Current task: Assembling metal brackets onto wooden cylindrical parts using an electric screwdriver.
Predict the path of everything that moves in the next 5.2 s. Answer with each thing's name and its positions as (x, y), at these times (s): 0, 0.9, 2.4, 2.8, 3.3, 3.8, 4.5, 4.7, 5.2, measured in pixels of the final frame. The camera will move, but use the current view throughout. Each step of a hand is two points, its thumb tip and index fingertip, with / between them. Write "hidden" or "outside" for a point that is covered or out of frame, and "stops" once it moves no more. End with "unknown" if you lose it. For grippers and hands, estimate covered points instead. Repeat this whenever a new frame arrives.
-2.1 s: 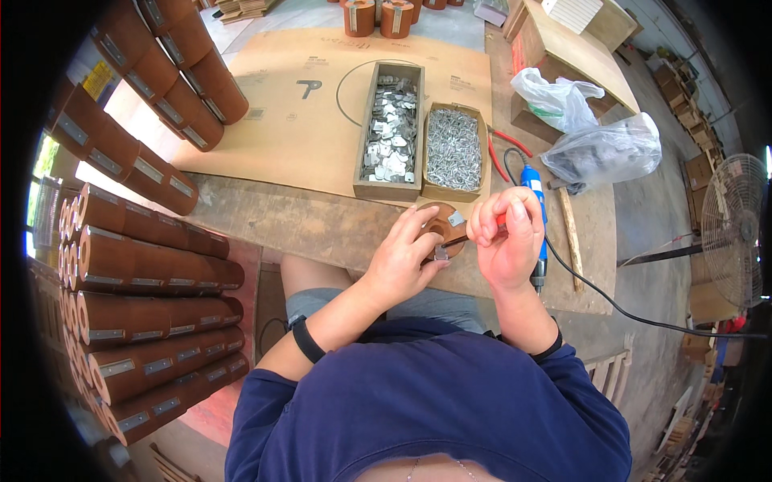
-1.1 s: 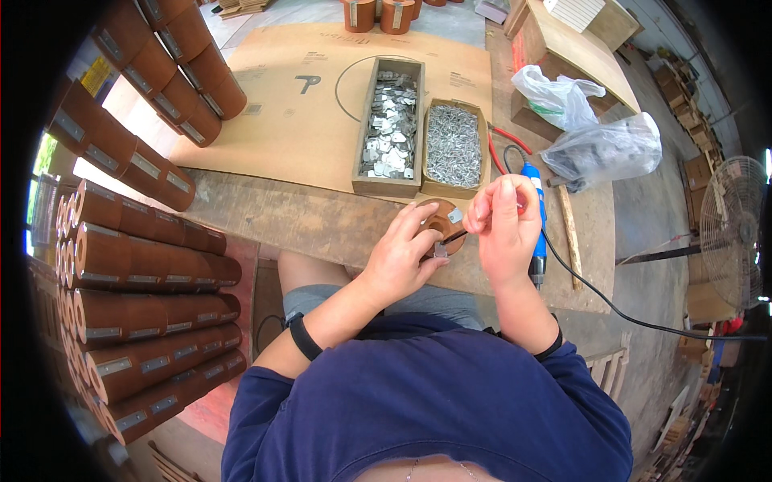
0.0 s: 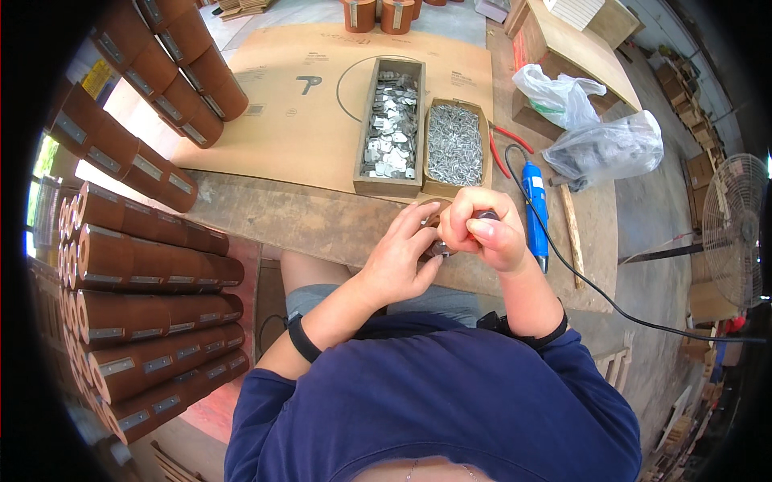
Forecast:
brown wooden cylinder with metal brackets: (434, 231) (431, 231) (432, 241) (419, 246) (431, 240) (429, 245) (428, 239) stops
red-handled manual screwdriver: (481, 221) (520, 253) (387, 277) (378, 267) (379, 240) (411, 247) (543, 221) (526, 224) (529, 223)
left hand: (437, 260)/(441, 234) (432, 267)/(431, 238) (434, 270)/(432, 248) (434, 264)/(433, 238) (430, 268)/(433, 242) (429, 269)/(431, 251) (431, 274)/(406, 207) (432, 273)/(402, 208) (427, 273)/(414, 213)
right hand: (476, 227)/(464, 237) (555, 204)/(528, 207) (453, 217)/(449, 213) (432, 253)/(429, 254) (469, 208)/(465, 232) (476, 243)/(479, 248) (532, 232)/(543, 214) (492, 223)/(497, 218) (484, 217)/(488, 211)

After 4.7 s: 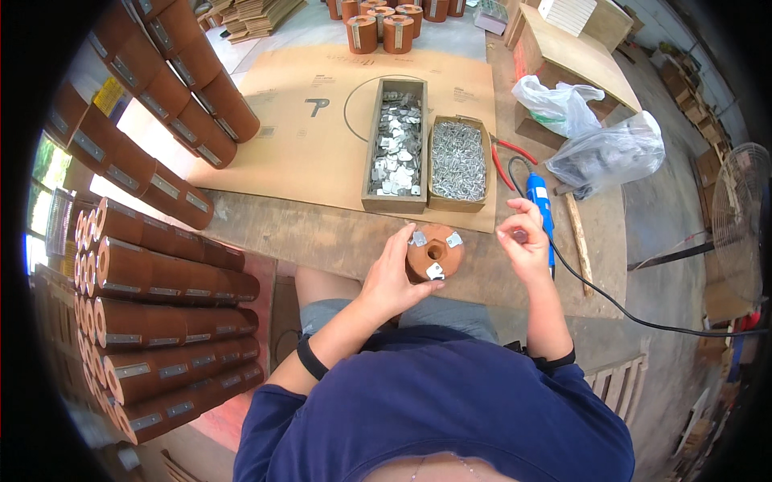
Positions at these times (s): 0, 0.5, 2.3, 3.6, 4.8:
left hand: (440, 285)/(409, 224) (434, 285)/(420, 228) (436, 286)/(413, 238) (416, 244)/(408, 241) (428, 241)/(417, 241)
right hand: (496, 234)/(501, 230) (490, 229)/(493, 223) (461, 251)/(463, 242) (453, 235)/(460, 240) (467, 239)/(469, 242)

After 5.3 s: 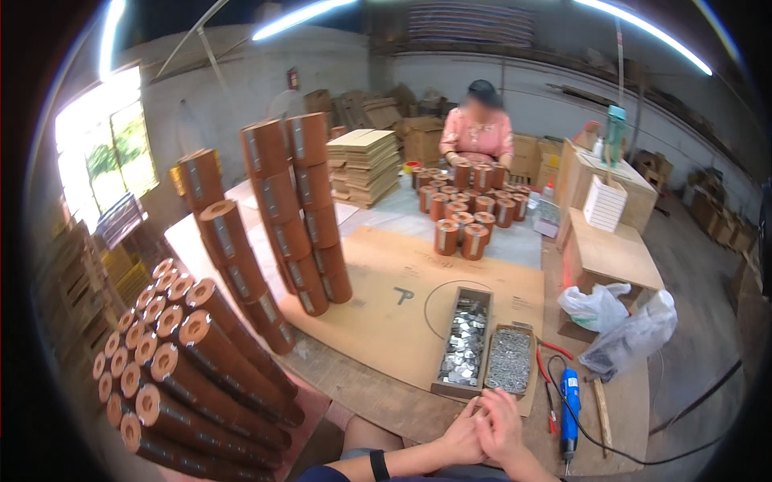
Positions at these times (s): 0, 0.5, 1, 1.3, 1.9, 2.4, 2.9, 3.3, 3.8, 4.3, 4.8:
left hand: (497, 441)/(509, 414) (491, 444)/(500, 427) (497, 442)/(503, 424) (491, 444)/(499, 427) (493, 441)/(500, 425) (493, 443)/(500, 428) (493, 442)/(501, 428) (492, 447)/(505, 425) (469, 448)/(478, 413) (470, 450)/(478, 434) (471, 449)/(476, 440)

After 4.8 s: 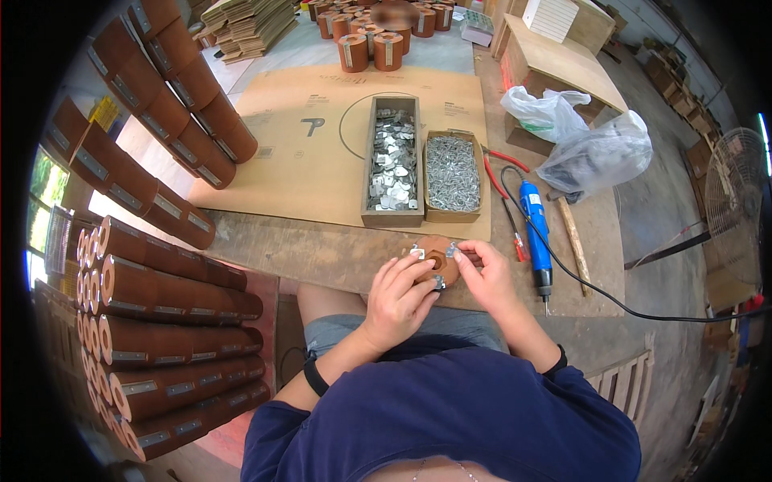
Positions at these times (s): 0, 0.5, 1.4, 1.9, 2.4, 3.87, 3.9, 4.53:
left hand: (431, 295)/(432, 283) (433, 293)/(435, 274) (433, 293)/(411, 246) (415, 256)/(410, 249) (413, 252)/(408, 255) (414, 273)/(411, 257) (413, 273)/(410, 258) (411, 261)/(408, 253)

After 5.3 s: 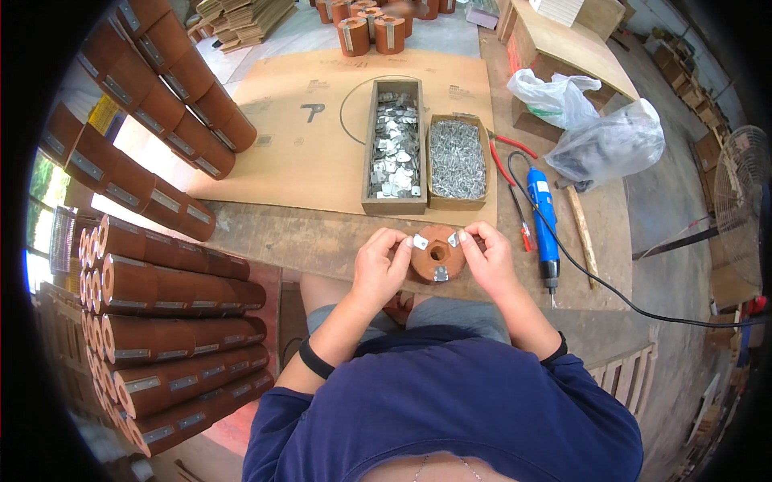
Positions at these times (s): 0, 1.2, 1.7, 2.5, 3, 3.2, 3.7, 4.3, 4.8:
brown wooden cylinder with metal brackets: (437, 253) (442, 253) (387, 209) (349, 62) (357, 57) (357, 58) (362, 32) (364, 45) (364, 45)
left hand: (409, 242)/(406, 244) (438, 285)/(437, 258) (384, 239)/(373, 204) (351, 70)/(344, 51) (357, 61)/(335, 53) (370, 75)/(355, 78) (381, 41)/(377, 39) outside outside
right hand: (462, 236)/(463, 236) (464, 241)/(469, 243) (462, 244)/(467, 244) (456, 255)/(462, 252) (457, 258)/(461, 253) (458, 259)/(462, 255) (455, 255)/(460, 251) (455, 248)/(462, 247) (459, 245)/(464, 243)

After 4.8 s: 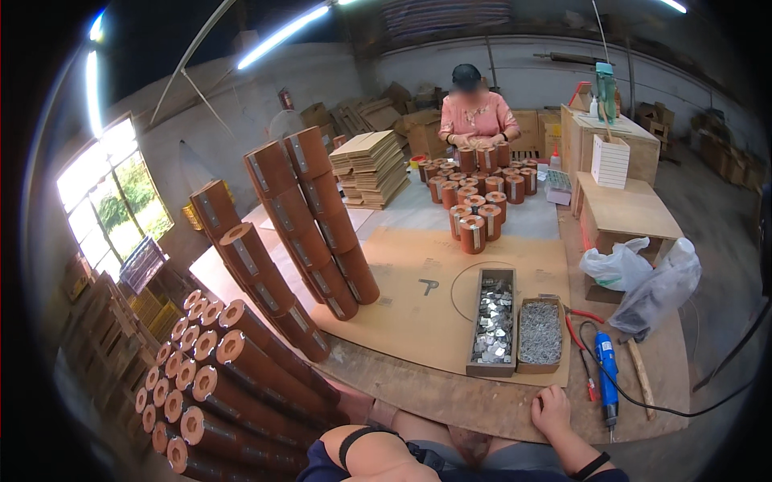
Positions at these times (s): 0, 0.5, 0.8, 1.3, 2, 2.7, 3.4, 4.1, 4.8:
brown wooden cylinder with metal brackets: (244, 248) (244, 248) (244, 248) (244, 248) (245, 249) (245, 250) (506, 394) (518, 396) (517, 397)
left hand: outside outside outside outside (288, 230)/(283, 220) (253, 253)/(235, 236) (506, 420)/(500, 397) (516, 420)/(501, 383) (513, 422)/(500, 385)
right hand: (537, 402)/(541, 399) (539, 401)/(543, 399) (538, 402)/(542, 398) (539, 401)/(543, 399) (540, 402)/(545, 400) (540, 399)/(544, 398) (527, 417)/(532, 393) (514, 422)/(536, 382) (516, 411)/(531, 383)

